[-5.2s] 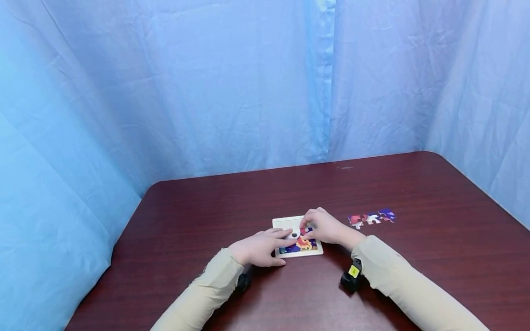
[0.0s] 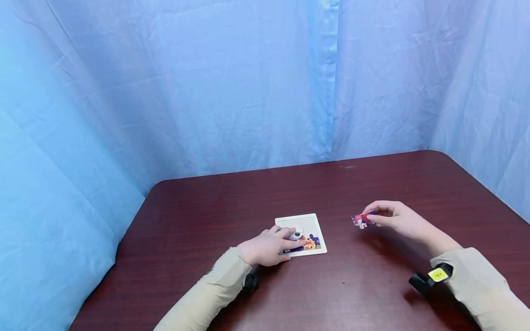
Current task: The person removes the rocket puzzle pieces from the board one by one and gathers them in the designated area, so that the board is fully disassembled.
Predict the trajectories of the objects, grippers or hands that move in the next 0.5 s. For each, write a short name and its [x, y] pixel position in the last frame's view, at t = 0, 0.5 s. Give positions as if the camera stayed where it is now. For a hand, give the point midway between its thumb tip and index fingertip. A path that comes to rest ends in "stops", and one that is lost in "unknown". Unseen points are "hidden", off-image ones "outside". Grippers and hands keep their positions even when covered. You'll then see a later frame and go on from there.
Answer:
red and blue puzzle piece: [366, 218] [394, 221]
right hand: [367, 217] [395, 218]

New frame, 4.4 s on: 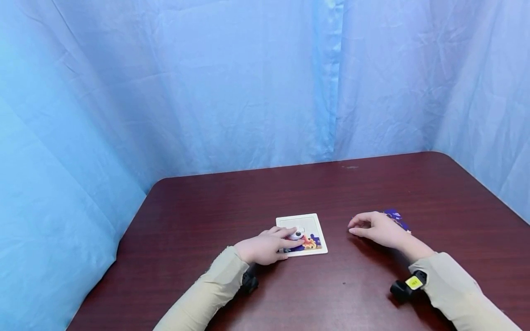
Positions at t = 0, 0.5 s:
right hand: [352, 228] [331, 229]

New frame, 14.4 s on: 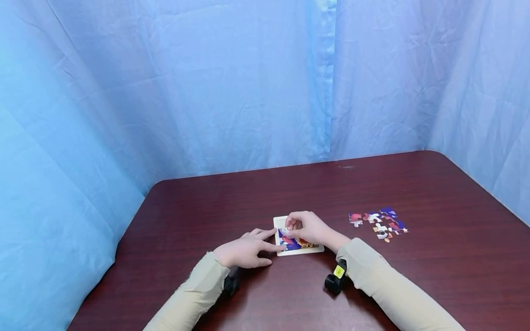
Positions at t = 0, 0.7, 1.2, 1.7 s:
blue and white puzzle piece: [286, 234] [286, 232] [286, 231] [289, 223]
right hand: [291, 231] [291, 228] [292, 228] [295, 220]

